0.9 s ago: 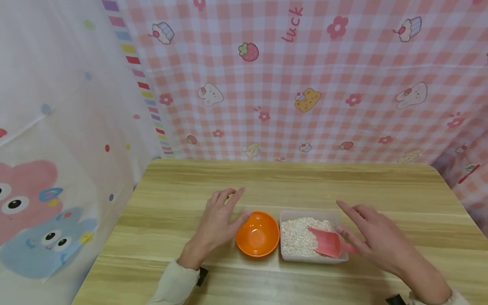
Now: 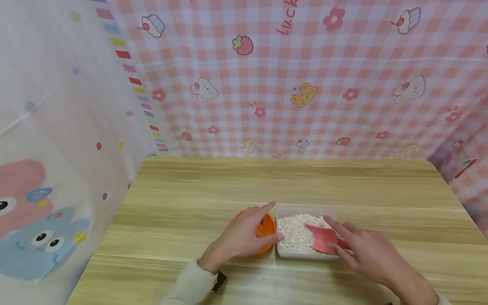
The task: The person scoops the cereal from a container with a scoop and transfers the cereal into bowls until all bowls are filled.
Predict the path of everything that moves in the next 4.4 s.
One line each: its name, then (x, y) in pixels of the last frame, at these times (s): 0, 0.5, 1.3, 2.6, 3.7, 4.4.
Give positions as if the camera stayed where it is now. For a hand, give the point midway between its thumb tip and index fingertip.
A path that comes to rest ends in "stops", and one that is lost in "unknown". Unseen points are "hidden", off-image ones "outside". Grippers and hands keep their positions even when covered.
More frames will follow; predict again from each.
pink plastic scoop: (332, 241) (331, 242) (328, 237) (321, 235) (315, 233) (315, 231)
left hand: (276, 216) (282, 221) stops
right hand: (323, 229) (325, 229) (318, 233) (305, 232) (305, 230) (307, 227)

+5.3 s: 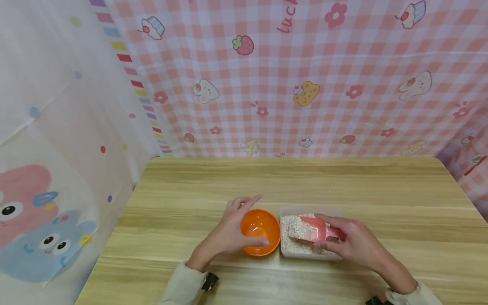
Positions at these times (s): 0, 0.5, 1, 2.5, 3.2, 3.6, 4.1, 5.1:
pink plastic scoop: (319, 230) (322, 228) (323, 226) (311, 212) (293, 216) (289, 217) (285, 221) (280, 223)
left hand: (264, 216) (252, 224) (254, 227) stops
right hand: (310, 227) (313, 225) (314, 224) (301, 211) (285, 215) (281, 216) (276, 219) (270, 219)

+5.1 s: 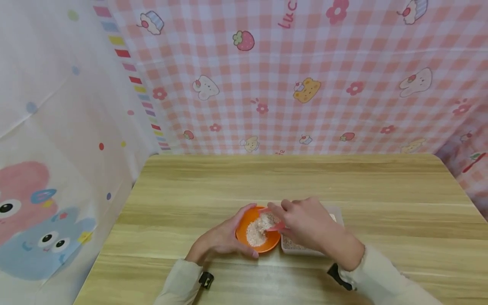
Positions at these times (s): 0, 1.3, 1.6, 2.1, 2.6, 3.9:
pink plastic scoop: (281, 220) (303, 214) (320, 212) (340, 219) (345, 224) (342, 225)
right hand: (271, 216) (294, 211) (309, 208) (330, 216) (334, 222) (332, 223)

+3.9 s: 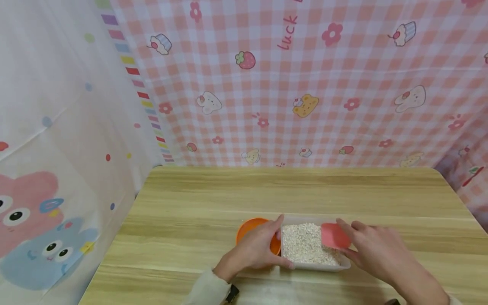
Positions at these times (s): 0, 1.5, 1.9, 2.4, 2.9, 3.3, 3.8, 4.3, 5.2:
pink plastic scoop: (342, 236) (313, 235) (312, 236) (311, 236) (311, 235) (312, 235) (317, 234) stops
left hand: (286, 234) (285, 237) (285, 237) (285, 237) (285, 237) (285, 237) (284, 236) (268, 228) (253, 235)
right hand: (332, 234) (303, 231) (301, 232) (301, 232) (302, 232) (302, 232) (309, 230) stops

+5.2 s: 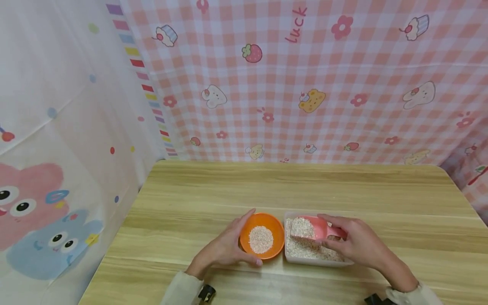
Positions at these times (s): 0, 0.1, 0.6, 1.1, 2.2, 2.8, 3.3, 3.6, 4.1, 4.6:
pink plastic scoop: (322, 229) (322, 229) (318, 225) (306, 222) (289, 227) (285, 224) (284, 220) (292, 220) (312, 220) (331, 225)
right hand: (314, 226) (314, 226) (310, 223) (298, 220) (277, 224) (276, 222) (278, 217) (284, 217) (303, 218) (321, 224)

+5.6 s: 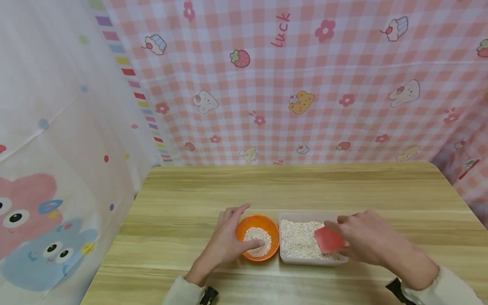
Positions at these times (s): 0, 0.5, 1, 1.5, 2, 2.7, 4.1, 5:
pink plastic scoop: (336, 238) (334, 241) (331, 242) (327, 240) (324, 240) (320, 238) (315, 236) (316, 237)
left hand: (257, 220) (279, 227) (284, 230) stops
right hand: (326, 238) (324, 242) (320, 241) (316, 240) (312, 238) (308, 235) stops

